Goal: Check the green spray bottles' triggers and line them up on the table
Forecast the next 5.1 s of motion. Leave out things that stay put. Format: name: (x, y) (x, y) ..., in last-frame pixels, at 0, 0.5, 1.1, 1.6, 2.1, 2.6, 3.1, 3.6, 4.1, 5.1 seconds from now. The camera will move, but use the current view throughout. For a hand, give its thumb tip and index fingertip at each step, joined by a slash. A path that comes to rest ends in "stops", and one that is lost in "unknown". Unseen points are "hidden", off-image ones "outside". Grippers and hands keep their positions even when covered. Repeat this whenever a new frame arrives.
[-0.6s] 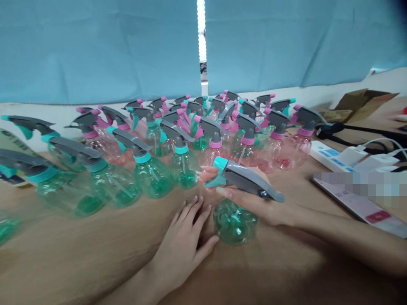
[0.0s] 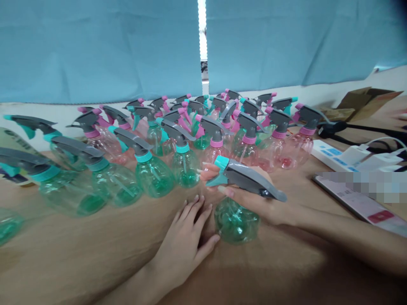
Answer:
right hand: (220, 194)/(203, 182) (219, 195)/(202, 180) (219, 191)/(205, 183) (220, 193)/(229, 195) unknown

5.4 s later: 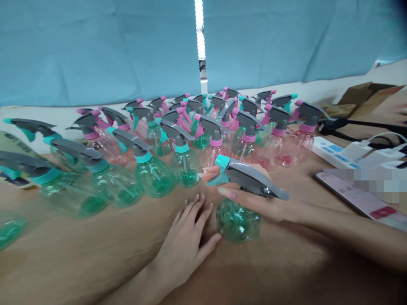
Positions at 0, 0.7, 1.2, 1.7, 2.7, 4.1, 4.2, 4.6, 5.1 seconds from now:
green spray bottle with grey head: (239, 210) (238, 210) (238, 210) (238, 210) (238, 210) (75, 298) (52, 296) (26, 244) (41, 213)
green spray bottle with grey head: (65, 187) (65, 187) (65, 187) (65, 187) (65, 187) (65, 187) (65, 187) (65, 187) (68, 201)
left hand: (217, 234)/(213, 207) (216, 234)/(214, 205) (217, 234)/(214, 206) (217, 234)/(213, 206) (217, 234)/(213, 206) (104, 297)/(79, 261) (76, 299)/(51, 267) (30, 252)/(0, 242) (47, 220)/(18, 208)
right hand: (220, 194)/(207, 182) (215, 207)/(207, 176) (221, 196)/(210, 185) (219, 197)/(213, 188) (222, 196)/(214, 189) outside/(19, 264) outside outside/(10, 180) (34, 179)/(38, 155)

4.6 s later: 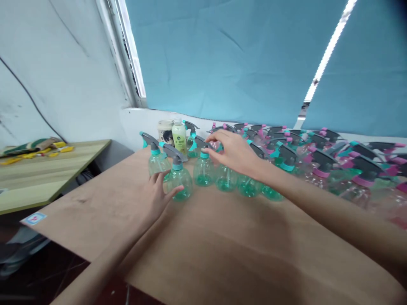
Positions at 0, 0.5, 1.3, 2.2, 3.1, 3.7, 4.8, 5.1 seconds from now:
green spray bottle with grey head: (179, 178) (180, 166) stops
green spray bottle with grey head: (203, 165) (203, 165) (206, 182) (279, 231) (334, 236) (343, 223) stops
left hand: (180, 183)/(171, 171) (182, 171)/(174, 159) (196, 186)/(185, 166) (294, 268)/(280, 215) (341, 279)/(323, 214) (306, 252)/(301, 218) (305, 249)/(299, 223) (304, 250)/(298, 223)
right hand: (205, 151)/(206, 144) (197, 147)/(200, 136) (201, 161)/(198, 149) (301, 251)/(285, 199) (346, 204)/(340, 192) (334, 195)/(328, 194) (341, 196)/(331, 187) (341, 196)/(327, 186)

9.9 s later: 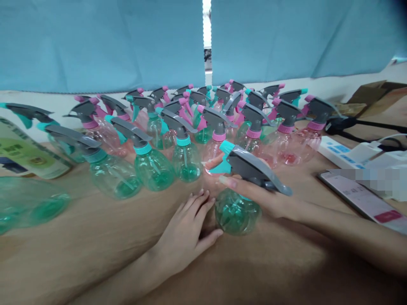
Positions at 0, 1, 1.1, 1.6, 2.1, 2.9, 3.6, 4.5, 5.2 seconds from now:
right hand: (221, 182)/(211, 167) (221, 186)/(212, 178) (222, 187)/(222, 193) (222, 187)/(224, 200) (223, 190)/(210, 179) (224, 188)/(218, 187) (224, 189)/(210, 176) (225, 189)/(214, 189) (225, 188)/(211, 181)

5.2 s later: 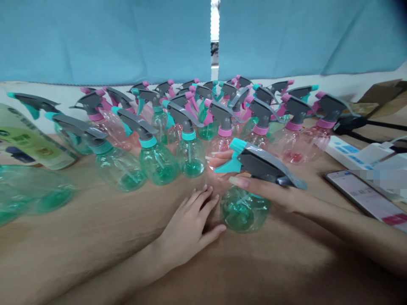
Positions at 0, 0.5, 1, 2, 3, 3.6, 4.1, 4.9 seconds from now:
green spray bottle with grey head: (247, 201) (246, 201) (249, 196) (245, 207) outside (58, 206) (76, 183) (45, 183)
green spray bottle with grey head: (116, 163) (116, 163) (116, 163) (116, 163) (116, 163) (116, 163) (104, 173) (87, 283)
left hand: (225, 228)/(220, 199) (225, 229)/(218, 198) (224, 228)/(218, 197) (219, 242)/(217, 202) (91, 284)/(49, 260) (79, 216)/(51, 198) (92, 193)/(61, 175) (79, 224)/(83, 195)
right hand: (231, 183)/(216, 176) (230, 183)/(217, 184) (236, 176)/(223, 176) (225, 181)/(208, 162) outside (68, 155)/(70, 135) (95, 140)/(99, 125) (80, 219)/(88, 185)

